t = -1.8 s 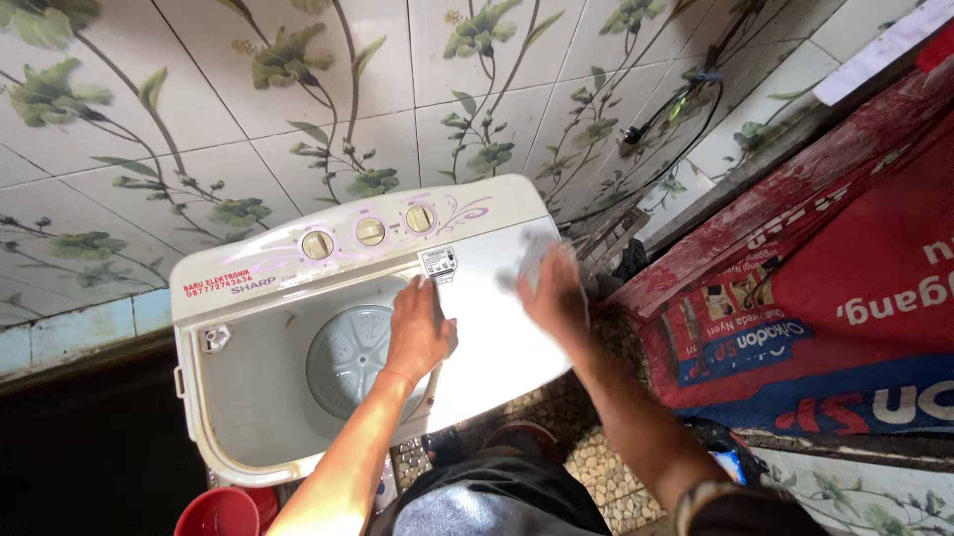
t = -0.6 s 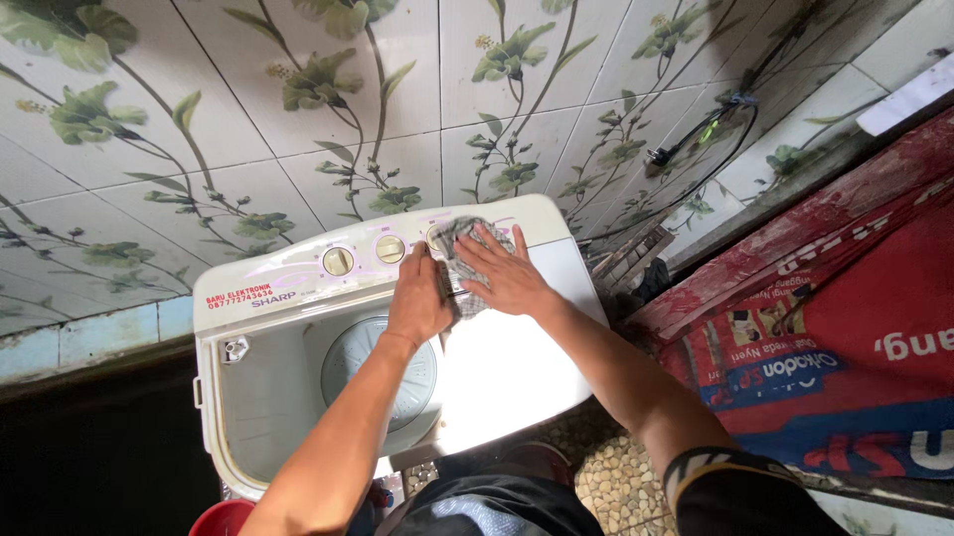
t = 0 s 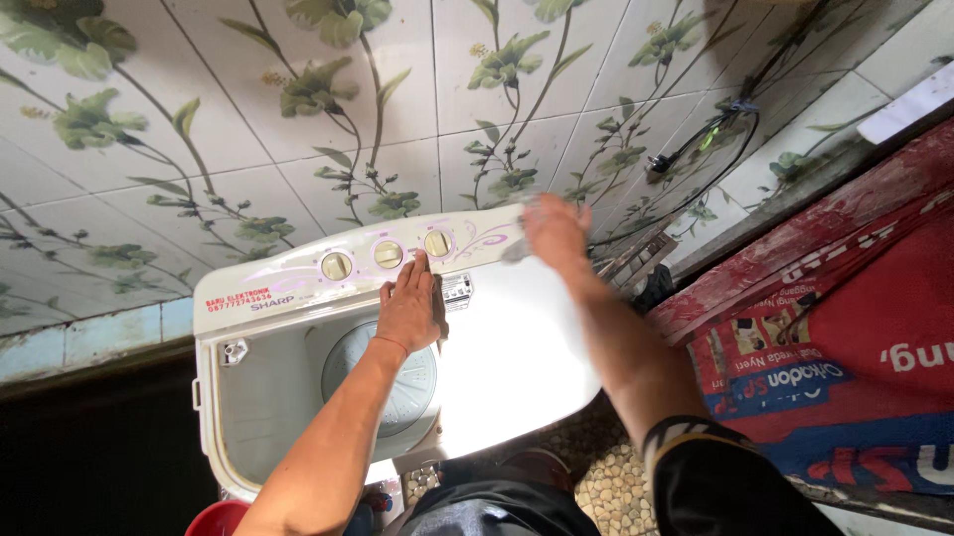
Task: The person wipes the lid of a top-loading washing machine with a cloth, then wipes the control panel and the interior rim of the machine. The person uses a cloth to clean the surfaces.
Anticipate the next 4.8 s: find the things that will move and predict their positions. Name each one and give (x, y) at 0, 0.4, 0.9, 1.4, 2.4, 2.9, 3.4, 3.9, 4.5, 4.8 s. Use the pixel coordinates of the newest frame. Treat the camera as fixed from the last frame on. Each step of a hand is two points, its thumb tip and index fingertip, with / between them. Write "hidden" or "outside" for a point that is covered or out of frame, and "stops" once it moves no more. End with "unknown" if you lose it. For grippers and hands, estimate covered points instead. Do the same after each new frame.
grey checkered cloth: (525, 238) (466, 294) (404, 232) (407, 252) (456, 268) (434, 255) (436, 251) (440, 261) (448, 271) (487, 240)
left hand: (430, 317)/(430, 282) (411, 312)/(415, 287) (347, 337)/(343, 315) (380, 274)/(377, 252) (399, 250)/(383, 252) (382, 275)/(386, 261) (383, 279)/(387, 262) (383, 289)/(386, 260) (377, 286)/(369, 270) (385, 303)/(381, 286)
right hand: (526, 216)/(536, 203) (461, 310)/(478, 272) (386, 295)/(399, 223) (408, 305)/(405, 255) (439, 229)/(434, 215) (405, 313)/(405, 255) (399, 313)/(401, 241) (393, 321)/(403, 246) (418, 324)/(409, 280) (481, 250)/(472, 245)

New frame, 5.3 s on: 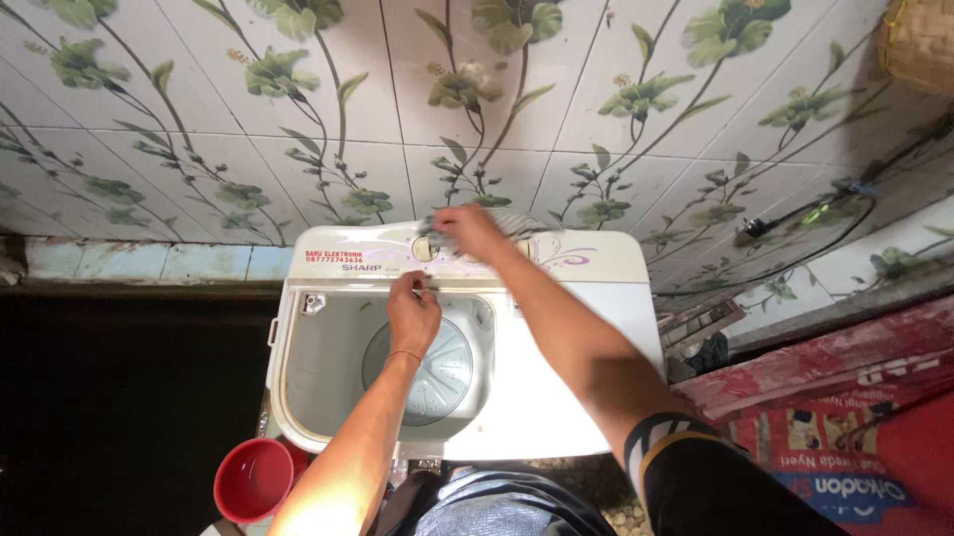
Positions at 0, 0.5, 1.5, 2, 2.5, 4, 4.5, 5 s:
grey checkered cloth: (492, 228) (483, 241) (474, 241) (464, 247) (458, 244) (505, 270) (405, 266) (384, 245)
left hand: (425, 291)/(421, 273) (449, 276)/(436, 245) (472, 289)/(454, 242) (481, 303)/(459, 248) (493, 301)/(463, 245) (516, 301)/(521, 278) (411, 282)/(404, 262) (433, 286)/(412, 247)
right hand: (445, 232)/(437, 226) (463, 273)/(454, 240) (474, 277)/(462, 240) (505, 286)/(522, 250) (494, 292)/(520, 246) (514, 280)/(546, 241) (510, 282)/(544, 243) (503, 284)/(536, 242)

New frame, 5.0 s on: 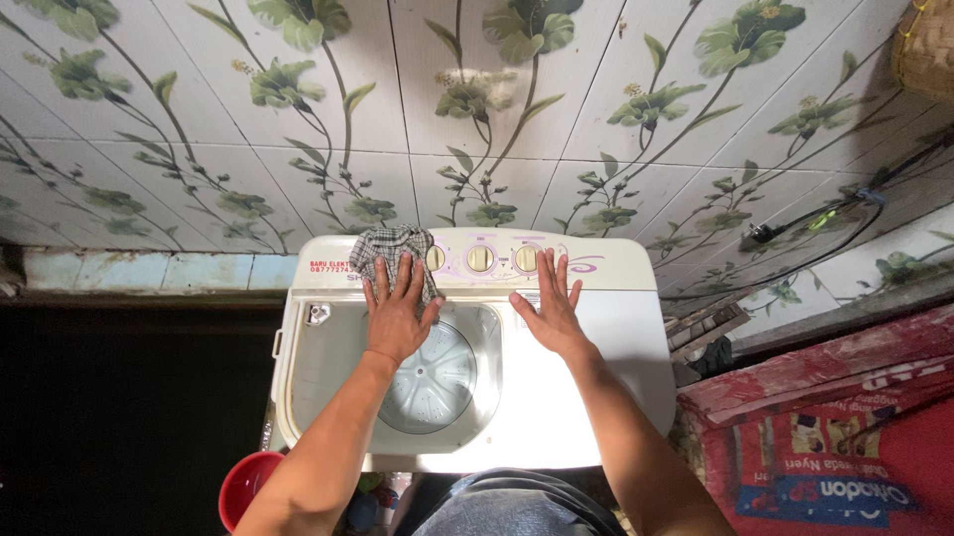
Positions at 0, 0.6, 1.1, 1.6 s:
grey checkered cloth: (391, 256) (446, 242) (358, 255) (376, 259)
left hand: (439, 298)/(418, 259) (487, 259)/(473, 226) (345, 256)/(327, 227) (414, 275)/(377, 243)

